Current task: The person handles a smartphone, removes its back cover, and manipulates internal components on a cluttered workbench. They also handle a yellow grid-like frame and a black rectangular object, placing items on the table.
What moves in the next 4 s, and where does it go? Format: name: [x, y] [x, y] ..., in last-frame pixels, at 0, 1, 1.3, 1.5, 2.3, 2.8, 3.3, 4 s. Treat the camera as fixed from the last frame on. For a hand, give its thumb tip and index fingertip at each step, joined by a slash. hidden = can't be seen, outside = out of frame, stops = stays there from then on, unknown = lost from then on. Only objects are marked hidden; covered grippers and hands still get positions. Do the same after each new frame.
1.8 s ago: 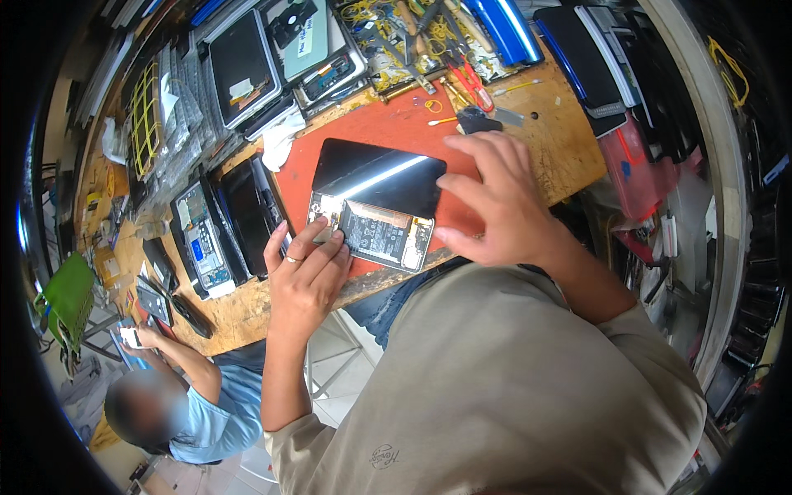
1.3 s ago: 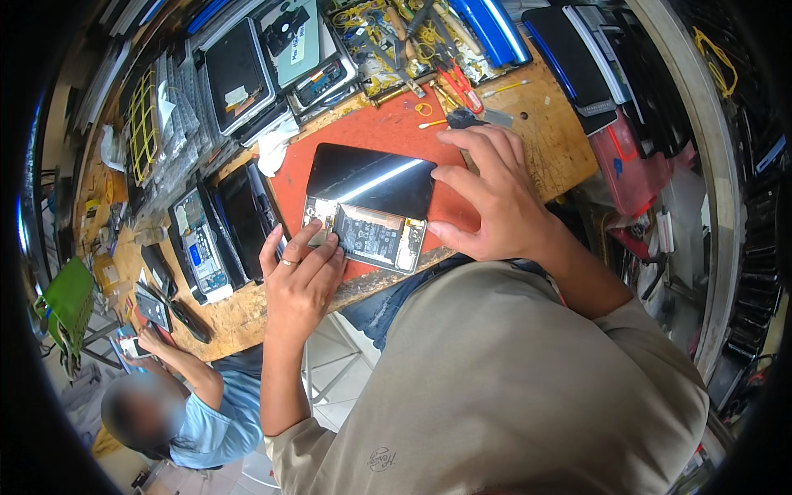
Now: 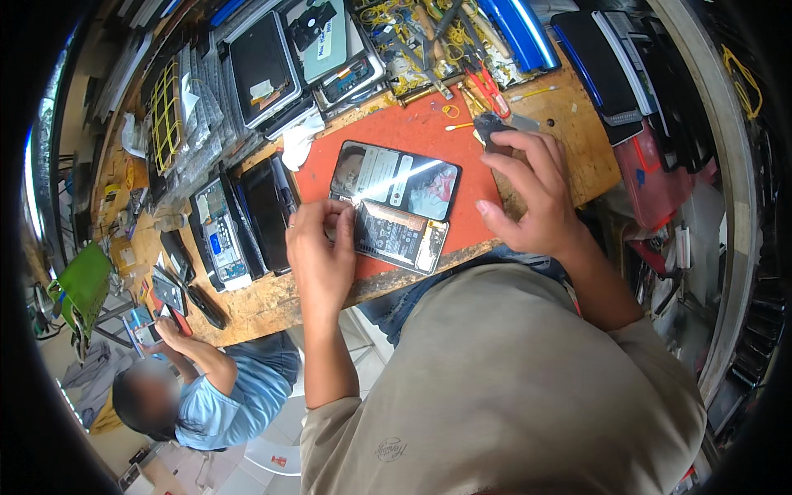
small dark plastic sheets: [490, 126] [490, 126] [490, 126] [490, 126] [490, 126] [490, 126] [490, 126] [500, 139]
left hand: [345, 214]/[341, 213] [336, 243]/[349, 217] [335, 242]/[349, 213] [331, 244]/[349, 212] [352, 260]/[351, 242] [355, 248]/[350, 239] [352, 247]/[349, 236] [351, 243]/[348, 234]
right hand: [484, 203]/[488, 160] [488, 196]/[493, 171] [493, 192]/[496, 170] [494, 187]/[496, 168] [499, 174]/[503, 162] [500, 168]/[505, 163] [490, 175]/[495, 173] [503, 149]/[509, 132]

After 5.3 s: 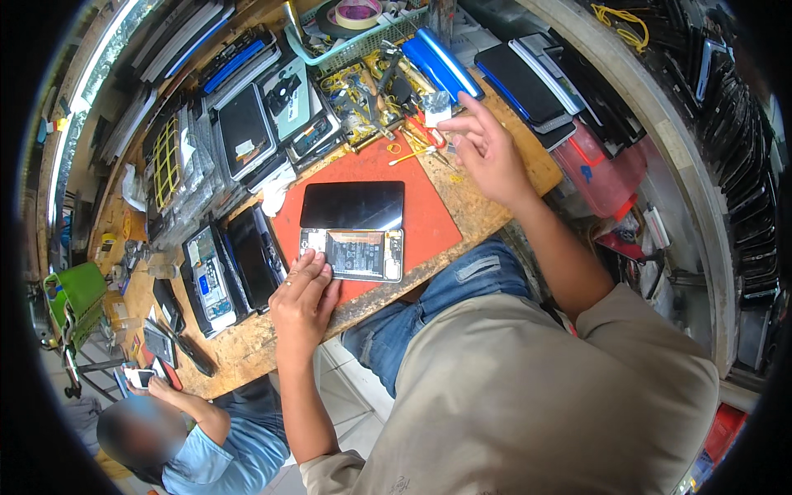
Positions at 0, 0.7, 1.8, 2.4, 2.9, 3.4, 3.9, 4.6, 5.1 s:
yellow cotton swab: [464, 122] [464, 122] [464, 122] [464, 122] [464, 122] [492, 121] [432, 82] hidden hidden
left hand: [331, 280]/[327, 270] [331, 285]/[325, 275] [343, 302]/[345, 304] stops
right hand: [455, 136]/[457, 99] [476, 154]/[475, 142] [478, 147]/[498, 159] [464, 160]/[460, 153] [482, 134]/[481, 129] [515, 109]/[520, 123] [450, 83]/[459, 84] [505, 128]/[508, 125] [504, 128]/[507, 127]

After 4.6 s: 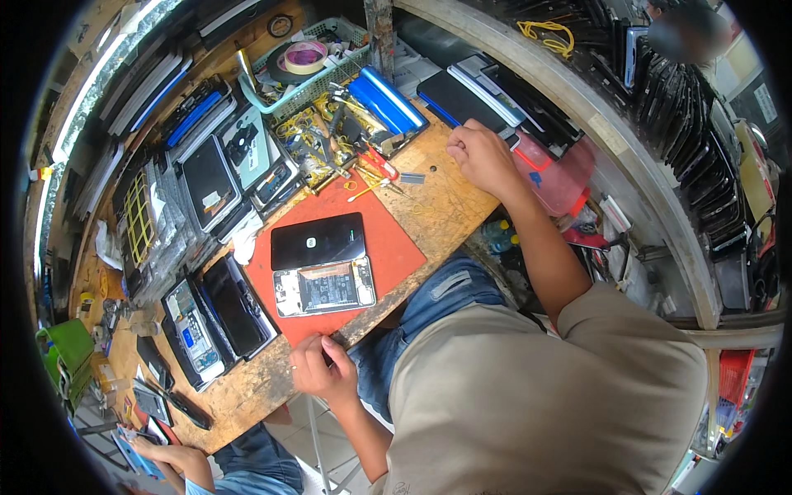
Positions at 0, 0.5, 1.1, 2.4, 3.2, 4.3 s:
left hand: [319, 338]/[321, 339] [323, 337]/[324, 338] [323, 336]/[325, 337] [371, 337]/[364, 337] [328, 336]/[336, 340] [365, 322]/[360, 311]
right hand: [453, 150]/[455, 148] [452, 150]/[454, 149] [427, 136]/[434, 135] [370, 332]/[380, 332] [425, 210]/[427, 202] [386, 180]/[380, 173]

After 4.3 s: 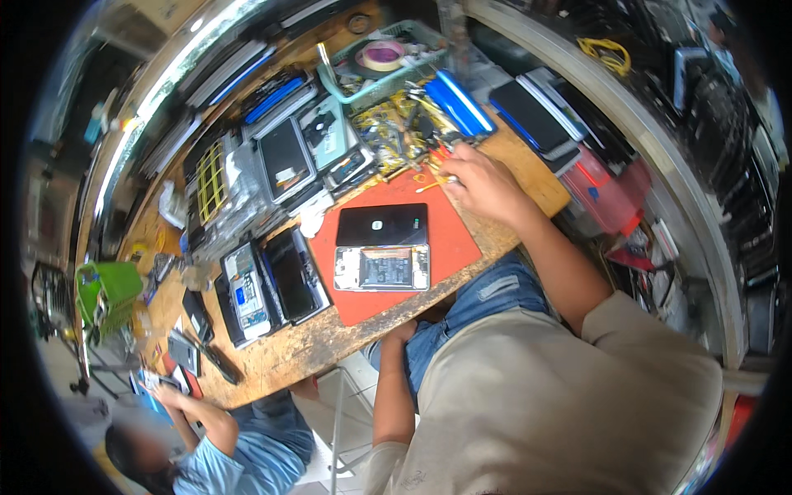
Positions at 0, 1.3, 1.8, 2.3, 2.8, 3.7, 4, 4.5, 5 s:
left hand: [412, 313]/[409, 302] [402, 294]/[402, 284] [264, 309]/[261, 304] [426, 302]/[427, 291] [403, 296]/[401, 290] [401, 295]/[398, 287] [399, 296]/[397, 289] [402, 294]/[400, 286] [403, 298]/[402, 292]
right hand: [453, 178]/[448, 170] [444, 309]/[434, 294] [475, 252]/[469, 247] [504, 178]/[504, 172] [476, 190]/[482, 178] [465, 194]/[466, 186] [468, 191]/[472, 178] [470, 191]/[477, 179] [469, 190]/[481, 179]

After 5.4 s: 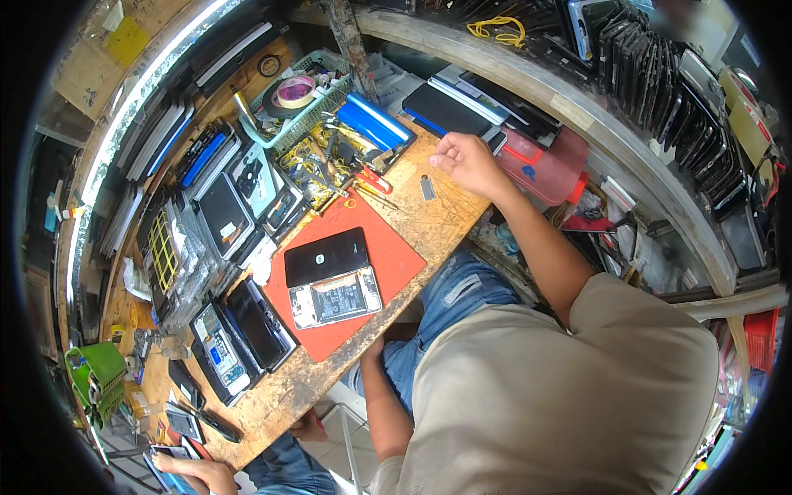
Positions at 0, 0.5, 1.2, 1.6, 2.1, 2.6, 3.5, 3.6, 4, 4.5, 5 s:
small gray metal blade: [427, 188] [423, 185] [417, 190] [421, 143] [415, 163] [417, 162] [420, 160] [420, 157] [416, 170] stops
left hand: [379, 321]/[375, 316] [374, 318]/[371, 312] [377, 321]/[373, 315] [380, 323]/[375, 318] [370, 323]/[366, 317] [374, 323]/[370, 318] [378, 318]/[370, 314] [378, 316]/[370, 313] [379, 309]/[369, 308] [432, 315]/[424, 316] [433, 314]/[430, 310]
right hand: [426, 163]/[437, 160] [421, 190]/[431, 177] [423, 189]/[429, 183] [429, 146]/[430, 142] [420, 160]/[422, 157] [419, 164]/[418, 161] [426, 158]/[421, 152] [425, 156]/[420, 150] [424, 166]/[419, 159] [420, 169]/[418, 162] [420, 173]/[417, 163]

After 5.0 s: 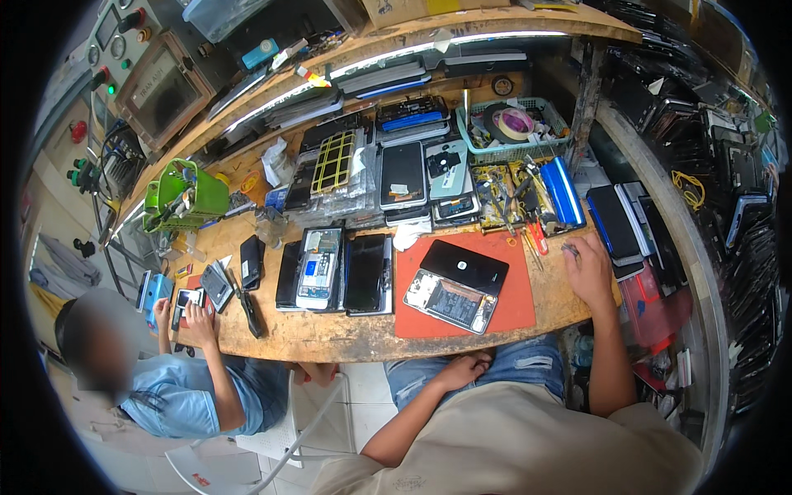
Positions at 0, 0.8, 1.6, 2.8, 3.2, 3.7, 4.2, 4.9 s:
phone display assembly: [276, 198] [276, 198] [278, 198] [386, 219] [453, 173] [451, 175] [425, 186] [426, 192]
left hand: [492, 366]/[489, 361] [222, 366]/[166, 342] [297, 193]/[295, 204] [417, 264]/[415, 245] [434, 190]/[437, 185] [445, 211]/[443, 206] [434, 206]/[439, 202] [432, 204]/[442, 201]
right hand: [568, 253]/[571, 244] [571, 251]/[573, 245] [568, 251]/[569, 244] [506, 251]/[497, 245] [472, 191]/[469, 195] [481, 195]/[474, 199] [462, 225]/[466, 215] [450, 243]/[475, 230]

